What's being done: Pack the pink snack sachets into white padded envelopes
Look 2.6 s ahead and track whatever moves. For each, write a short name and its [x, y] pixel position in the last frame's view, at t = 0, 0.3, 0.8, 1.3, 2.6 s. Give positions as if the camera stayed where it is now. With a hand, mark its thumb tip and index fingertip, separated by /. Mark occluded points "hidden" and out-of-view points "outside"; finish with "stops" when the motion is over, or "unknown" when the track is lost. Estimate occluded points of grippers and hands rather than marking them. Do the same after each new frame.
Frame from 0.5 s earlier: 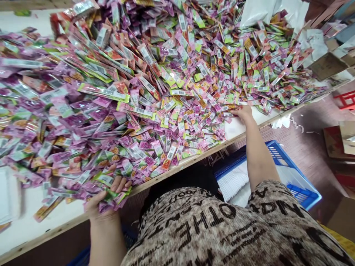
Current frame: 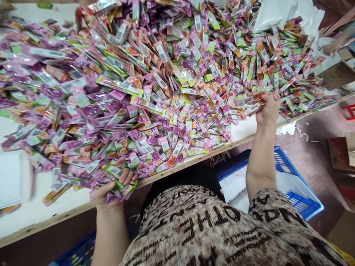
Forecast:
bunch of pink and green snack sachets: [115, 186] [114, 186] [111, 187] [137, 173] [147, 179]
handful of red-pink snack sachets: [258, 103] [244, 101] [243, 88] [207, 128] [157, 176]
left hand: [113, 184]/[119, 164] [113, 186]/[121, 162] [111, 189]/[122, 162] [146, 174]/[151, 160] [158, 182]/[160, 169]
right hand: [267, 92]/[267, 98] [240, 87]/[246, 93] [235, 84]/[241, 86] [195, 118]/[206, 118] [146, 162]/[144, 155]

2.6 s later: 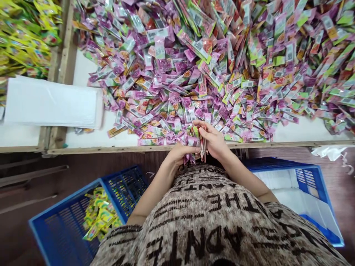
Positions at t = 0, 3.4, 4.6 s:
bunch of pink and green snack sachets: [191, 144] [159, 139] [158, 142]
handful of pink and orange snack sachets: hidden [244, 114] [222, 121]
left hand: [203, 150]/[202, 140] [161, 146]/[166, 141] [161, 151]/[167, 129]
right hand: [198, 128]/[195, 122] [235, 121]/[240, 115] [220, 121]/[220, 121]

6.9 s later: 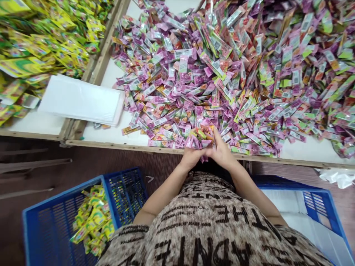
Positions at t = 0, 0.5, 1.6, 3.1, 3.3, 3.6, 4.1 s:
bunch of pink and green snack sachets: [200, 140] [197, 145] hidden [190, 153] [185, 164] [170, 163] [169, 163]
white padded envelope: [82, 100] [82, 100] [132, 127] [166, 127] [146, 119] [153, 130] [149, 134]
left hand: [212, 147]/[207, 135] [202, 151]/[205, 137] [143, 135]/[142, 133] [187, 154]/[167, 139] [180, 156]/[177, 141] [166, 152]/[172, 147] [162, 152]/[168, 148]
right hand: [204, 150]/[209, 122] [194, 158]/[193, 132] unknown

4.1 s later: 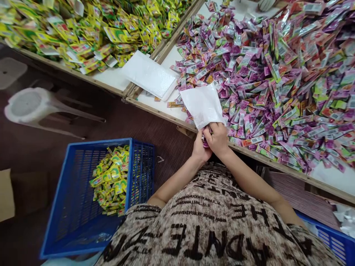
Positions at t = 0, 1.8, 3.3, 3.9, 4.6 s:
white padded envelope: [203, 107] [212, 120] [217, 127] [221, 127] [223, 129]
left hand: [203, 128]/[210, 126] [218, 152]/[217, 142] [218, 123]/[221, 115] [221, 140]/[228, 136] [219, 149]/[226, 142]
right hand: [207, 128]/[205, 127] [216, 140]/[213, 136] [215, 143]/[212, 141] [234, 148]/[231, 149] [235, 150]/[229, 151]

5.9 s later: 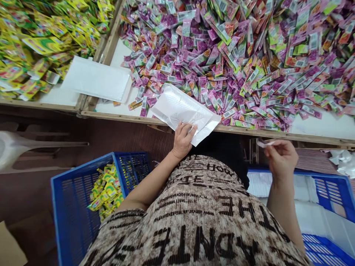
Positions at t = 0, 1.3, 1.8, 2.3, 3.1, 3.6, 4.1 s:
white padded envelope: [185, 113] [173, 114] [171, 112] [198, 121] hidden hidden hidden
left hand: [194, 136]/[198, 127] [166, 130]/[168, 129] [167, 129]/[167, 134] [173, 140]/[171, 136] [212, 125]/[208, 122] [182, 114]/[184, 114] [186, 110]/[189, 110]
right hand: [261, 147]/[265, 147] [192, 122]/[194, 118] [188, 121]/[195, 115] [199, 133]/[197, 132] [293, 81]/[287, 81] [249, 104]/[250, 104] [210, 103]/[214, 102]

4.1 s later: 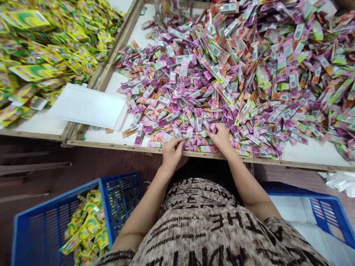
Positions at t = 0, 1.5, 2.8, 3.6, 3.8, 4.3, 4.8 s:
small bunch of pink-purple snack sachets: [211, 129] [207, 131] [140, 139] [140, 138] [141, 138] [129, 141] [133, 142]
few pink and orange snack sachets: hidden hidden hidden [218, 148] [218, 147] [160, 139] [164, 138]
left hand: [184, 141]/[186, 139] [212, 136]/[210, 127] [132, 127]/[137, 130] [134, 124]/[138, 127] [132, 125]/[138, 127] [113, 133]/[121, 133] [123, 133]/[129, 133]
right hand: [206, 131]/[211, 130] [207, 128]/[207, 119] [235, 147]/[233, 144] [218, 147]/[212, 143] [218, 149]/[216, 147] [162, 141]/[159, 139] [162, 138]/[164, 140]

